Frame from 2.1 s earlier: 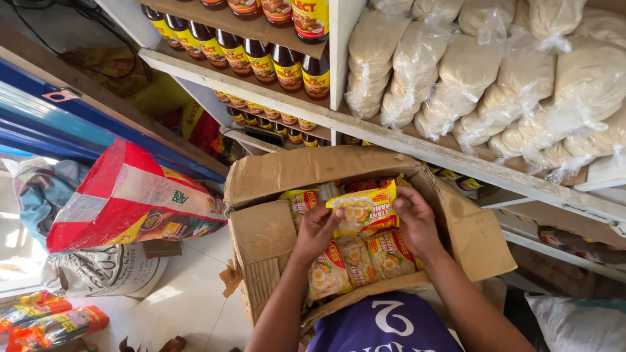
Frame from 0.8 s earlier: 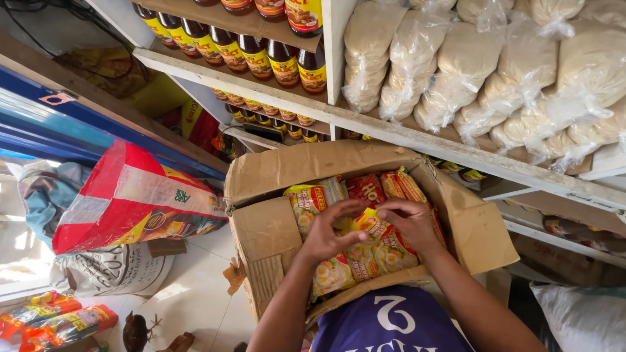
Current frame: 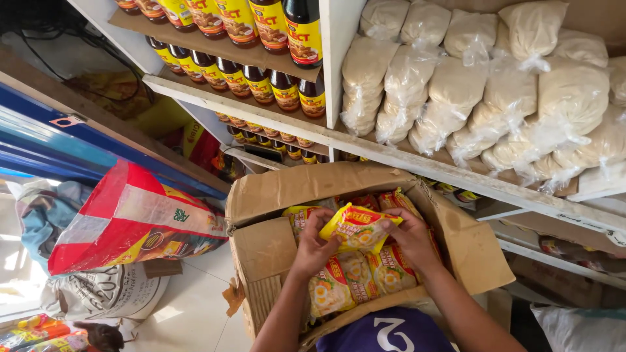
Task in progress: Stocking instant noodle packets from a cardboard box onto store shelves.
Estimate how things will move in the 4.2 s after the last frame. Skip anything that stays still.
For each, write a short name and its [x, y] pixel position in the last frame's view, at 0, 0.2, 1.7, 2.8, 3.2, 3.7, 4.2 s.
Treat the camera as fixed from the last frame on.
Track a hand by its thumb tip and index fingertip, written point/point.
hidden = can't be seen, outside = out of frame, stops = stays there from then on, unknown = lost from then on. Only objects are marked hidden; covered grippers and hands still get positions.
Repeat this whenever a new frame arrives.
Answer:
yellow instant noodle packet: [360, 228] [362, 231] [362, 228] [360, 221] [378, 218] [362, 222] [364, 221]
left hand: [340, 238]/[334, 216] [339, 231]/[340, 224] [328, 219]/[335, 228] [342, 236]/[353, 241] [342, 234]/[344, 217] [336, 218]/[336, 220] [335, 218]/[338, 220]
right hand: [380, 224]/[382, 212] [378, 227]/[380, 215] [382, 221]/[378, 224] [371, 245]/[372, 216] [379, 230]/[381, 212] [390, 212]/[391, 216] [398, 208]/[398, 215]

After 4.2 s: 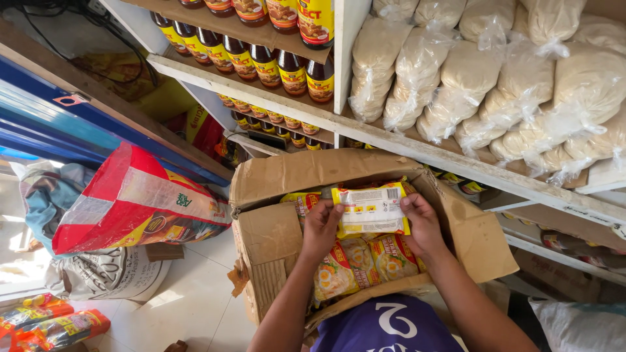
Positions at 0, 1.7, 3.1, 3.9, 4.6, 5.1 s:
yellow instant noodle packet: [370, 210] [420, 169] hidden hidden hidden hidden
left hand: [341, 207]/[343, 209] [452, 222]/[444, 196] unknown
right hand: [404, 199]/[404, 205] [423, 171]/[425, 145] unknown

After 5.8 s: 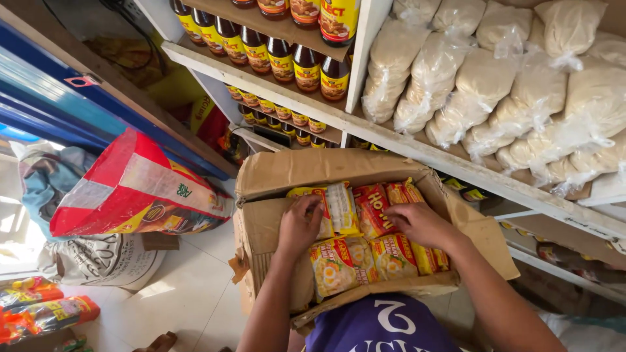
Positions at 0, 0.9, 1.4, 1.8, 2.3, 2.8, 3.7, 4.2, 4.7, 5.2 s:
yellow instant noodle packet: [393, 256] [380, 240] [377, 212] [380, 216] [370, 224] [366, 217] [377, 199] [374, 202] [372, 226] [384, 226]
left hand: [321, 207]/[322, 201] [372, 236]/[367, 207] [356, 214]/[354, 210] [355, 215]/[358, 216] [338, 210]/[353, 214] [331, 206]/[338, 222] [351, 213]/[352, 205] [350, 221]/[347, 202] [341, 208]/[351, 223] [338, 202]/[352, 214]
right hand: [395, 220]/[383, 217] [386, 249]/[377, 233] [408, 203]/[403, 198] [417, 197]/[415, 202] [402, 202]/[401, 206] [399, 203]/[396, 213] [409, 200]/[409, 184] [406, 203]/[408, 184] [403, 202]/[399, 220] [419, 197]/[407, 212]

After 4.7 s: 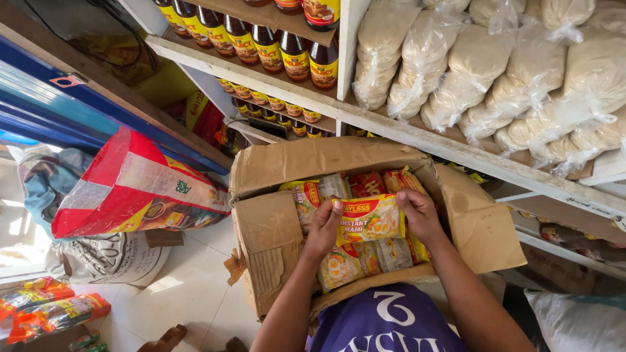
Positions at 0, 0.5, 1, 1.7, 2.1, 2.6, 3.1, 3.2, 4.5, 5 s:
yellow instant noodle packet: [370, 218] [381, 217] [362, 215] [366, 209] [367, 204] stops
left hand: [336, 202]/[348, 216] [333, 196]/[348, 207] [369, 226]/[356, 204] [358, 218]/[350, 205] [353, 210]/[350, 204] [353, 210]/[350, 202] [352, 210]/[351, 201] [339, 204]/[349, 196] [352, 210]/[341, 188] [353, 216]/[348, 200]
right hand: [400, 192]/[396, 210] [415, 186]/[403, 202] [420, 198]/[378, 200] [389, 202]/[397, 206] [386, 196]/[385, 188] [383, 204]/[382, 197] [384, 202]/[384, 191] [384, 200]/[387, 184] [378, 212]/[381, 198] [371, 214]/[381, 191]

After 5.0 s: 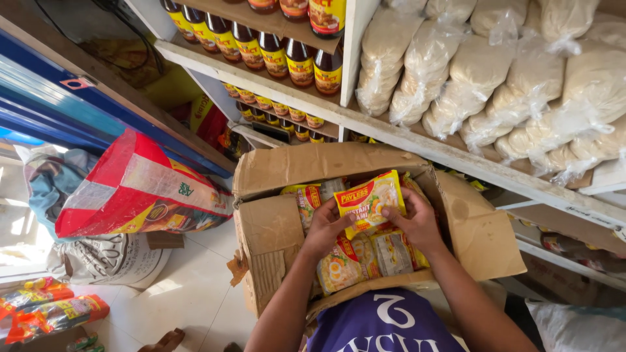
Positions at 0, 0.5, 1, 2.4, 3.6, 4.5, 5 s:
yellow instant noodle packet: [371, 203] [389, 198] outside hidden hidden hidden hidden
yellow instant noodle packet: [339, 267] [339, 267] [339, 267] [339, 267] [339, 267] [359, 222] [364, 224]
left hand: [356, 219]/[352, 203] [371, 217]/[371, 192] outside unknown
right hand: [375, 217]/[384, 195] [383, 229]/[411, 175] [557, 188]/outside unknown

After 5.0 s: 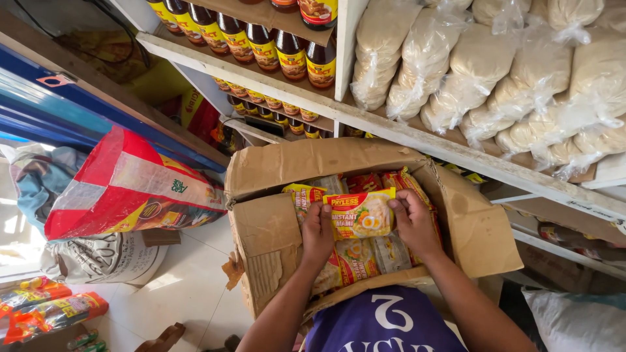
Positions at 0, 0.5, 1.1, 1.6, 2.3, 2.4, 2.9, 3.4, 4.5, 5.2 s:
yellow instant noodle packet: [360, 214] [365, 212] [370, 213] [371, 213] [363, 211] [361, 211] [363, 216] [361, 202] [362, 204] [384, 194]
left hand: [326, 205]/[336, 210] [332, 205]/[337, 207] [343, 212]/[343, 206] [340, 206]/[349, 204] [350, 213]/[351, 202] [361, 228]/[358, 216] [364, 235]/[359, 221] [335, 193]/[357, 214] [351, 222]/[353, 197] [344, 211]/[338, 194]
right hand: [390, 200]/[388, 204] [398, 196]/[396, 196] [396, 197]/[392, 200] [403, 198]/[401, 197] [381, 215]/[380, 205] [379, 218]/[379, 206] [376, 232]/[376, 218] [390, 201]/[394, 209] [378, 211]/[379, 195] [398, 198]/[399, 188]

